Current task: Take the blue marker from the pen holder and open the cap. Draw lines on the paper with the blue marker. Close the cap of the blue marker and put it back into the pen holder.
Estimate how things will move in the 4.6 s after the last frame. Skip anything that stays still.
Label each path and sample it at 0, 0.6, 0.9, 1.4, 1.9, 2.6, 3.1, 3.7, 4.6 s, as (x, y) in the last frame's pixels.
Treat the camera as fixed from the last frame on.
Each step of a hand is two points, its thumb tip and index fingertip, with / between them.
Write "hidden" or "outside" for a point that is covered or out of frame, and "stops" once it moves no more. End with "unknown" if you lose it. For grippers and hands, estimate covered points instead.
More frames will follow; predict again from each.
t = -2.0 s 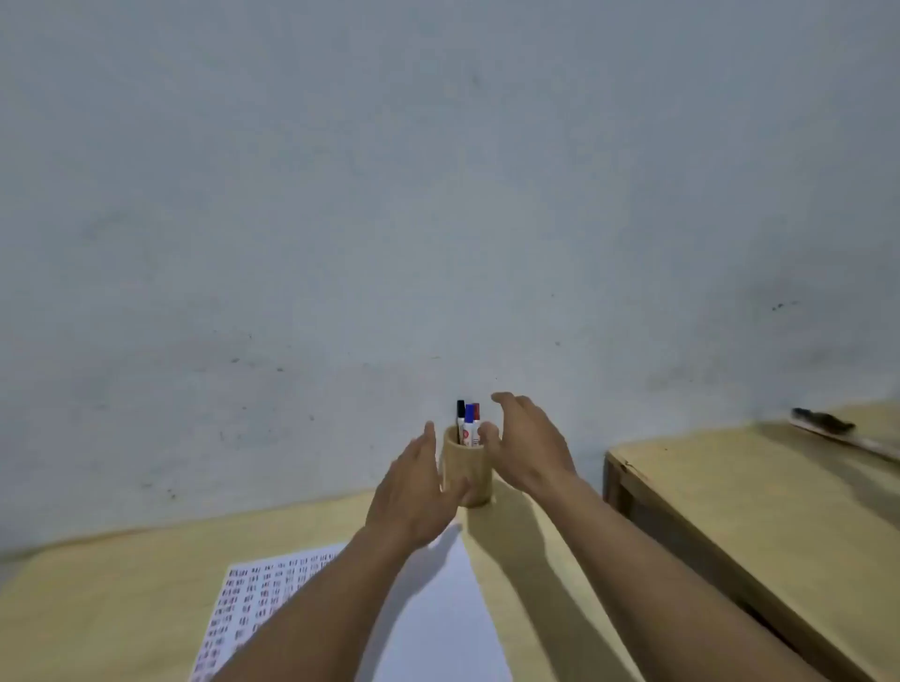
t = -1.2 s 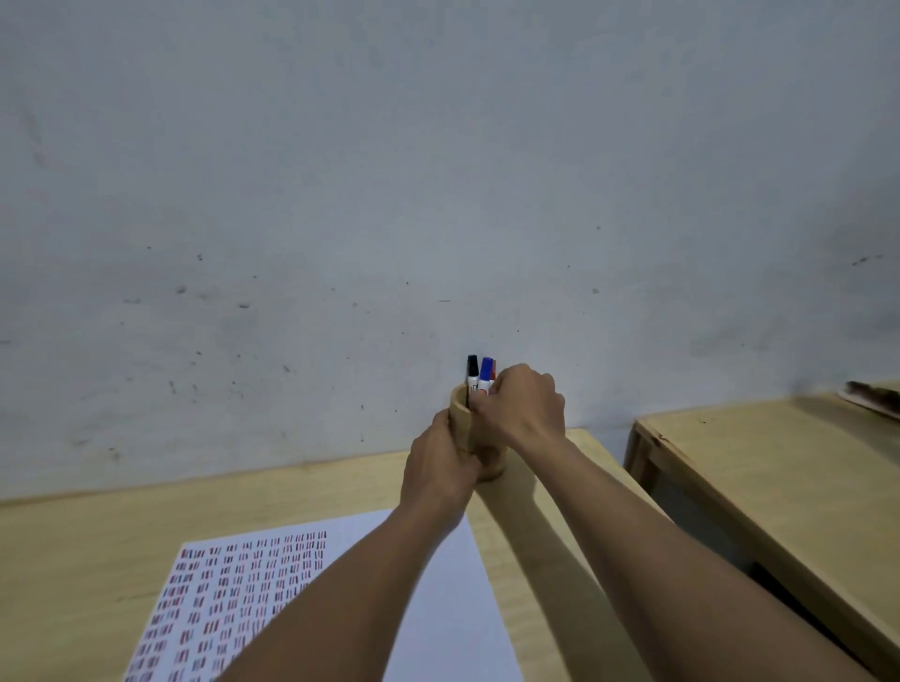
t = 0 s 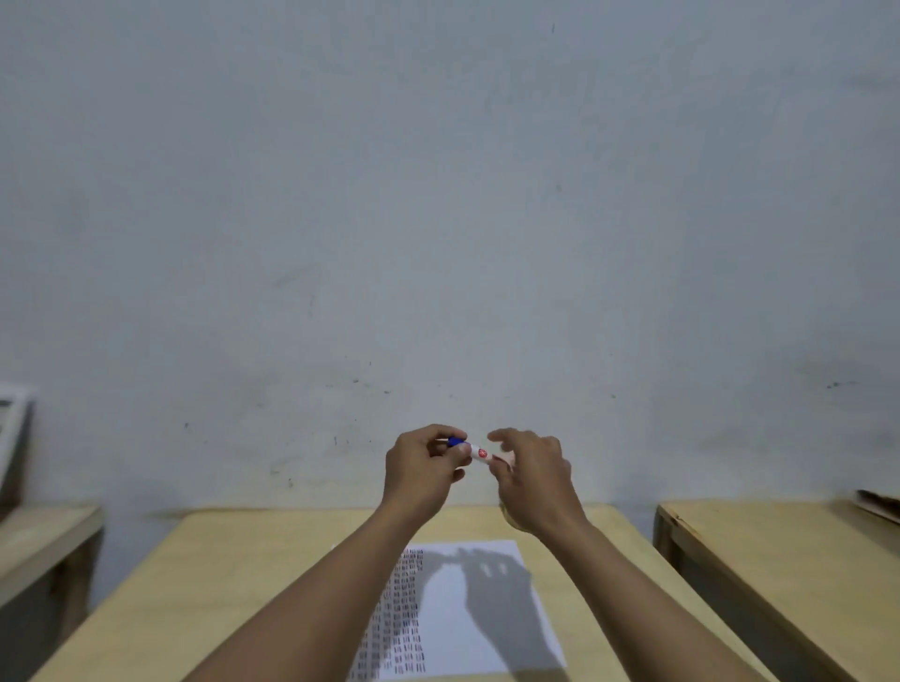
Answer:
blue whiteboard marker: (487, 457) (478, 515) (462, 512) (452, 519) (455, 516) (455, 540) (454, 538) (459, 523) (454, 528)
blue marker cap: (456, 443) (423, 508) (353, 513) (309, 551) (318, 559) (318, 559) (318, 559) (318, 559) (387, 531)
left hand: (462, 448)/(465, 441) (419, 495)/(429, 510) (365, 515)/(362, 513) (308, 560)/(312, 546) (299, 585)/(305, 558) (305, 592)/(313, 557) (307, 591)/(313, 557) (306, 561)/(302, 526) (378, 534)/(385, 525)
right hand: (493, 453)/(486, 442) (438, 500)/(431, 512) (420, 506)/(416, 520) (415, 516)/(409, 531) (425, 532)/(424, 546) (426, 551)/(432, 572) (426, 552)/(433, 575) (422, 530)/(434, 547) (434, 520)/(425, 531)

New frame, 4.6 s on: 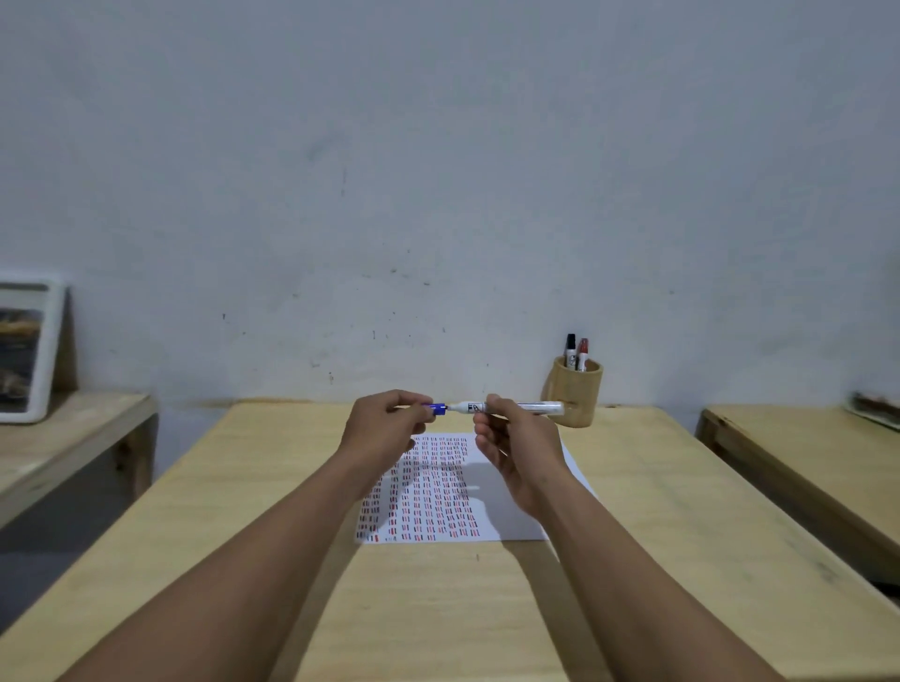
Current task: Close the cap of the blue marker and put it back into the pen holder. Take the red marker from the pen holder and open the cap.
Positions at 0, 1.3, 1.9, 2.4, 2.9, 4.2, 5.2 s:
blue whiteboard marker: (506, 408) (588, 359) (586, 342) (565, 360) stops
blue marker cap: (437, 409) (572, 333) (591, 318) (565, 343) stops
red whiteboard marker: (582, 361) (582, 361) (583, 361) (583, 360) (596, 343) (543, 376) (499, 388)
red marker cap: (584, 345) (584, 345) (584, 345) (584, 346) (605, 317) (491, 358) (373, 421)
left hand: (428, 411)/(435, 404) (542, 336)/(553, 343) (595, 392)/(568, 377) (584, 400)/(564, 375) (584, 397)/(563, 383) (481, 352)/(488, 351) (366, 410)/(368, 409)
right hand: (486, 400)/(477, 410) (588, 363)/(584, 372) (587, 335)/(585, 339) (575, 364)/(583, 362) (595, 329)/(598, 331) (506, 351)/(492, 372) (462, 396)/(457, 402)

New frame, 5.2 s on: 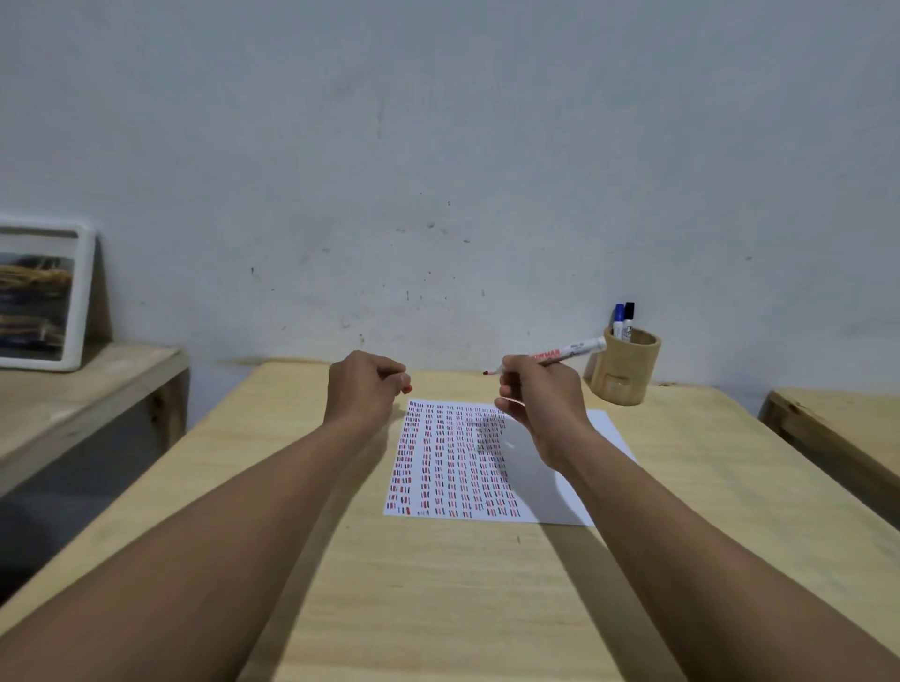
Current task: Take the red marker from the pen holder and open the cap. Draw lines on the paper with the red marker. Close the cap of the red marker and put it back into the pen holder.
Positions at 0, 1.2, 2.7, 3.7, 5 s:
red whiteboard marker: (550, 357) (546, 395) (551, 376) (584, 345) (663, 298)
red marker cap: (406, 387) (394, 405) (399, 390) (528, 342) (682, 265)
left hand: (400, 375)/(401, 374) (379, 433)/(380, 407) (397, 393)/(402, 391) (516, 340)/(527, 340) (644, 361)/(591, 326)
right hand: (506, 364)/(500, 371) (516, 409)/(525, 427) (525, 376)/(514, 386) (555, 334)/(553, 344) (673, 283)/(667, 286)

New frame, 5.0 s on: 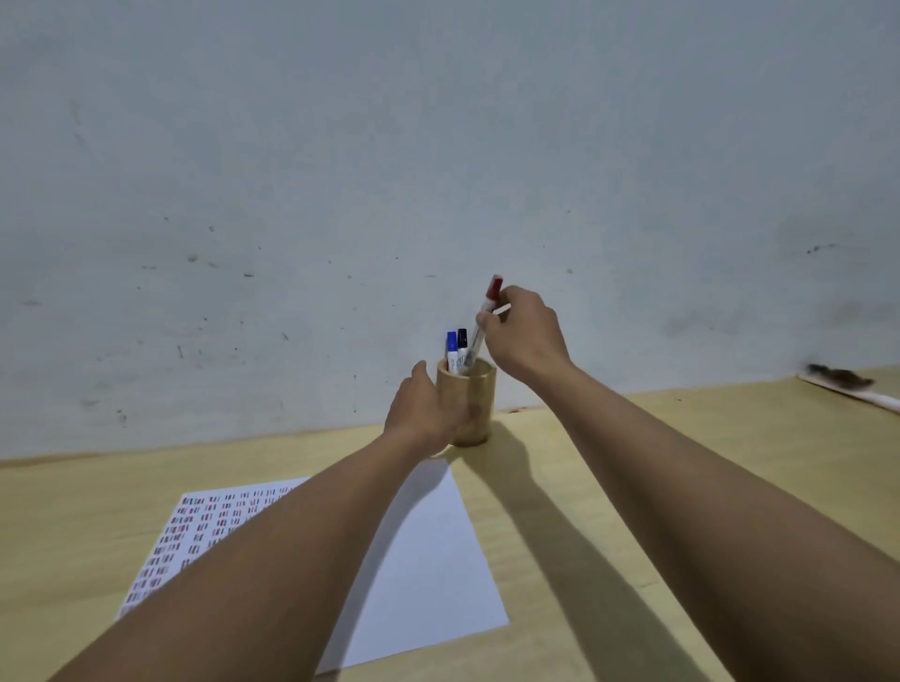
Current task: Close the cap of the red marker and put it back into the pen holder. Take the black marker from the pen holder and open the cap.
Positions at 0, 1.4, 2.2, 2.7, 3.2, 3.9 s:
red whiteboard marker: (482, 325) (443, 366) stops
red marker cap: (494, 287) (440, 348) stops
black whiteboard marker: (463, 360) (472, 317) (370, 404) (380, 399) (347, 410) (348, 428)
black marker cap: (463, 337) (481, 272) (339, 381) (301, 379) (269, 404) (140, 499)
left hand: (475, 396)/(422, 361) (451, 398)/(429, 367) (320, 390)/(331, 376) (280, 381)/(294, 372) (244, 399)/(261, 404) (126, 509)/(141, 495)
right hand: (489, 307)/(487, 310) (472, 295)/(481, 289) (362, 398)/(347, 387) (328, 373)/(310, 404) (294, 398)/(285, 412) (301, 445)/(291, 449)

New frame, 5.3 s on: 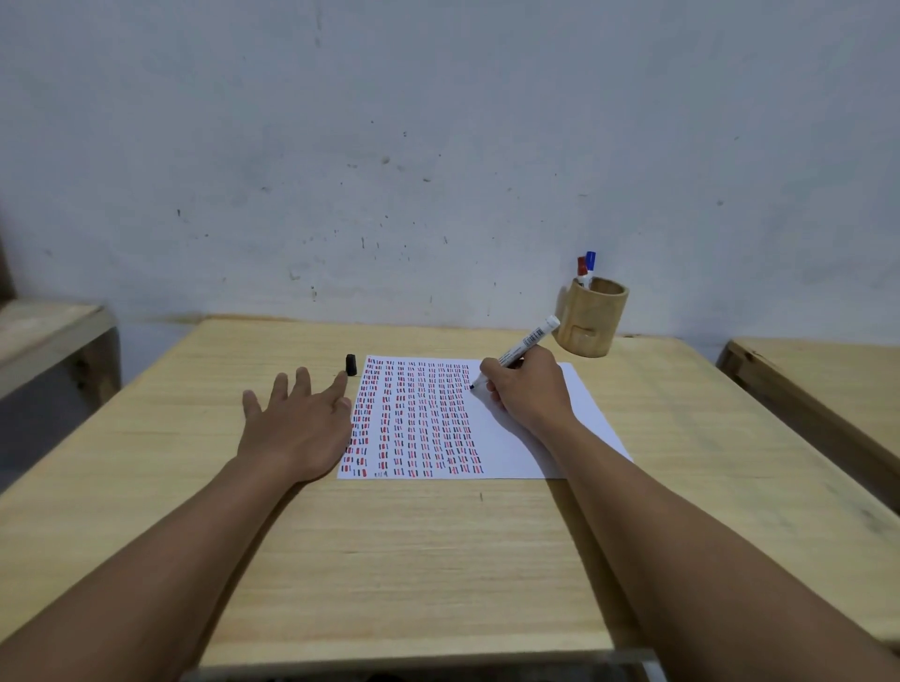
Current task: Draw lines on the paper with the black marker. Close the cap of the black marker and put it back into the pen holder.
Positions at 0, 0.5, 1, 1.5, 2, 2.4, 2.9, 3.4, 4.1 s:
black whiteboard marker: (517, 352) (534, 336) (521, 340) (557, 309) (586, 298) (586, 291) (591, 288) (647, 232) (604, 286)
black marker cap: (350, 364) (350, 364) (379, 338) (463, 312) (491, 297) (510, 291) (568, 257) (665, 182) (608, 266)
left hand: (341, 395)/(340, 367) (341, 367)/(340, 319) (368, 328)/(376, 330) (451, 306)/(457, 302) (477, 291)/(487, 292) (500, 288)/(506, 292) (565, 228)/(573, 240) (588, 303)/(558, 281) (595, 315)/(575, 303)
right hand: (489, 367)/(499, 388) (499, 345)/(497, 357) (495, 337)/(487, 346) (528, 297)/(528, 310) (558, 283)/(555, 296) (558, 280)/(554, 290) (586, 295)/(587, 301) (653, 216)/(652, 211) (609, 285)/(610, 289)

